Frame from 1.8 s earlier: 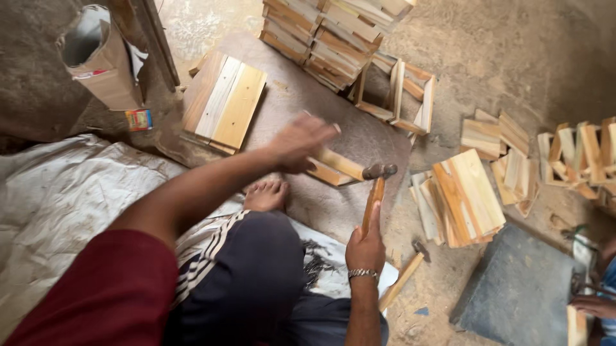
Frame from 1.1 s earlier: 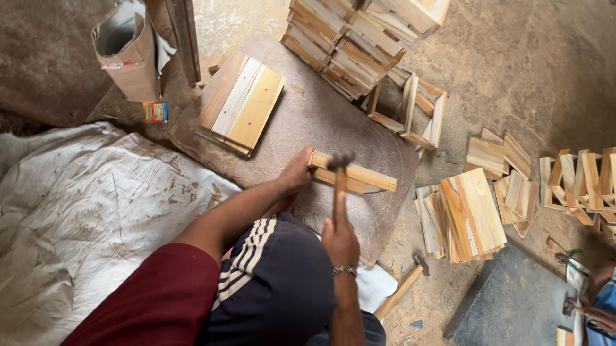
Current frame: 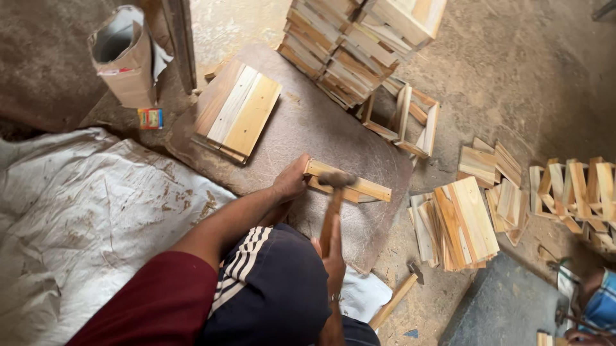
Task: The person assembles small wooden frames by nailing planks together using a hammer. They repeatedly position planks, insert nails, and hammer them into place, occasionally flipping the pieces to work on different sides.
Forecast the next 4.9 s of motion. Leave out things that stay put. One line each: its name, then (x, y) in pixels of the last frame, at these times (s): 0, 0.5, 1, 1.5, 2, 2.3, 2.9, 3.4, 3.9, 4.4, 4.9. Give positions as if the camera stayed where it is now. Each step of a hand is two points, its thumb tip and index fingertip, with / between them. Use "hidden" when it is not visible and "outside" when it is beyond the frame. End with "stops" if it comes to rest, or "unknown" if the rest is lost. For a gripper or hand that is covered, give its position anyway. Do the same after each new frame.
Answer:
ball-peen hammer with wooden handle: (333, 207) (346, 265) (338, 270) stops
rectangular wooden frame: (347, 185) (328, 175) (323, 175) (317, 178) stops
brown, grey and yellow striped wooden panel: (238, 109) (238, 109) (238, 109) (238, 109) (238, 109) (238, 109) (238, 109) (243, 119) (265, 120) (337, 173) (332, 174)
left hand: (309, 175)/(308, 165) (306, 157)/(302, 161) (297, 156)/(290, 143) (295, 151)/(287, 138) (297, 141)/(291, 141) (296, 141)/(290, 141) (296, 140)/(290, 138) (259, 134)/(226, 94) (271, 132)/(257, 108) (295, 153)/(340, 169) (291, 157)/(333, 171)
right hand: (312, 240)/(340, 218) (334, 268)/(355, 263) (331, 237)/(351, 224) (334, 221)/(344, 213) (340, 220)/(345, 219) (339, 219)/(344, 219) (338, 219)/(342, 218) (356, 264)/(361, 261) (366, 327)/(375, 325) (363, 322)/(373, 322) (363, 322)/(373, 322)

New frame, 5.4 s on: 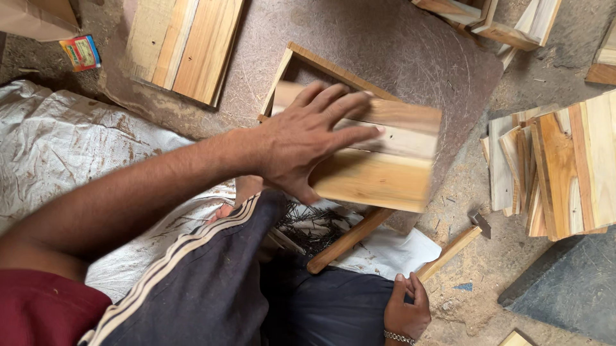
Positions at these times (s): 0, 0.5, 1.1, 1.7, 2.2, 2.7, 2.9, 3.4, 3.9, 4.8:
brown, grey and yellow striped wooden panel: (356, 146) (337, 111) (335, 105) (338, 101) (338, 102) (336, 105) (328, 107) (296, 96) stops
left hand: (312, 203)/(372, 135) (292, 162)/(364, 111) (279, 71)/(277, 60) (288, 56)/(286, 42) (292, 45)/(297, 37) (294, 48)/(296, 40) (281, 53)/(280, 38) (260, 71)/(255, 70) (257, 68)/(253, 64) (281, 220)/(287, 211)
right hand: (400, 277)/(413, 275) (400, 279)/(413, 277) (362, 211)/(390, 196) (351, 165)/(377, 149) (356, 165)/(378, 153) (356, 165)/(374, 154) (348, 166)/(377, 155) (357, 140)/(367, 136) (359, 141)/(372, 135) (371, 237)/(377, 230)

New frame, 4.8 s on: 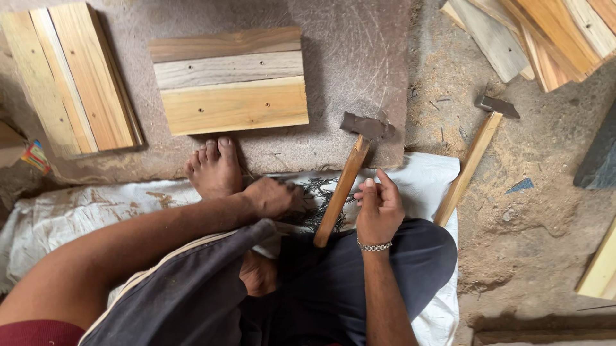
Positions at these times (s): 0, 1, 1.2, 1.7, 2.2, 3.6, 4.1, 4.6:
brown, grey and yellow striped wooden panel: (231, 82) (264, 78) (267, 76) (269, 78) (266, 77) (274, 73) (279, 72) (284, 71)
left hand: (285, 206)/(290, 195) (272, 92)/(273, 87) (257, 28)/(256, 25) (274, 27)/(270, 19) (270, 24)/(269, 15) (254, 2)/(253, 2) unknown
right hand: (370, 182)/(376, 170) (291, 37)/(297, 29) (290, 35)/(296, 30) (291, 36)/(296, 32) (296, 38)/(296, 29) (306, 190)/(308, 186) (291, 215)/(296, 216) (318, 158)/(316, 162)

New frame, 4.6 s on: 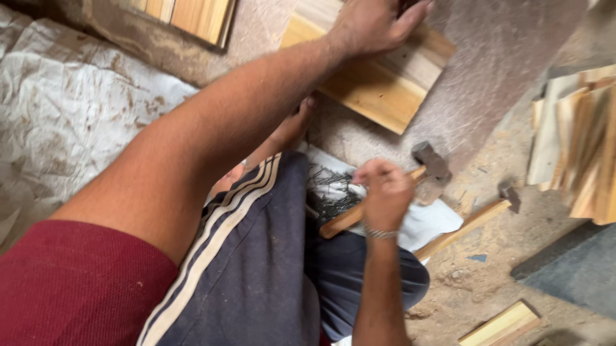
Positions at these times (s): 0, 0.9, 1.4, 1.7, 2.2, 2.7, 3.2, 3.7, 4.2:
ball-peen hammer with wooden handle: (385, 195) (385, 195) (385, 195) (385, 195) (385, 195) (385, 195) (385, 195) (385, 195) (401, 198)
left hand: (426, 6)/(415, 8) (419, 24)/(438, 9) (419, 20)/(423, 14) (423, 22)/(425, 12) (423, 24)/(426, 12) (425, 21)/(425, 13) (426, 27)/(426, 14) (423, 21)/(429, 13) (421, 29)/(425, 22)
right hand: (368, 164)/(363, 166) (447, 33)/(456, 12) (429, 47)/(436, 38) (391, 97)/(445, 33) (386, 135)/(414, 37) (389, 135)/(413, 40) (384, 108)/(450, 9) (419, 148)/(471, 151) (378, 206)/(380, 198)

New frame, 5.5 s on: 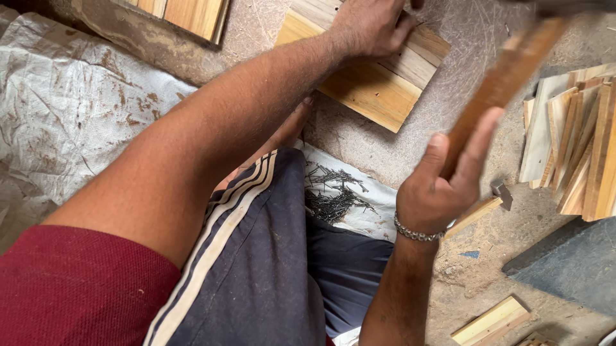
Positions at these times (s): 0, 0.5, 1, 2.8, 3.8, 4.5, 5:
ball-peen hammer with wooden handle: (501, 85) (603, 167) (585, 97) (414, 171) stops
brown, grey and yellow striped wooden panel: hidden (363, 56) (365, 56) (374, 44) (371, 44) (361, 51) (361, 51)
right hand: (440, 137)/(490, 119) (555, 156)/(580, 146) (505, 135)/(569, 136) (320, 89)/(329, 74) (302, 73)/(306, 50) (352, 154)/(373, 143) (376, 192)/(396, 186)

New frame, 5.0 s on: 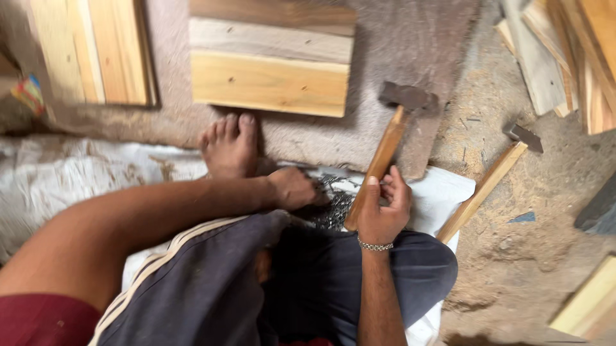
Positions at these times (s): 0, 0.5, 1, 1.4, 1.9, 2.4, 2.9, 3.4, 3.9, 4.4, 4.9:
ball-peen hammer with wooden handle: (385, 152) (385, 152) (385, 152) (387, 151) (387, 153) (394, 153) (420, 92) (407, 42) (416, 30) outside (438, 32)
left hand: (312, 198)/(325, 198) (295, 199)/(289, 188) (316, 155)/(318, 147) (329, 14)/(322, 24) (335, 10)/(335, 18) (344, 13)/(345, 13) (355, 21)/(360, 1) (359, 24)/outside (341, 11)/outside (336, 7)/outside outside
right hand: (374, 181)/(394, 168) (367, 176)/(381, 166) (366, 174)/(379, 165) (363, 177)/(376, 170) (359, 185)/(363, 180) (371, 187)/(379, 162) (390, 164)/(426, 131) (390, 130)/(425, 91) (394, 125)/(429, 87) (520, 107)/(613, 67) (417, 124)/(458, 89)

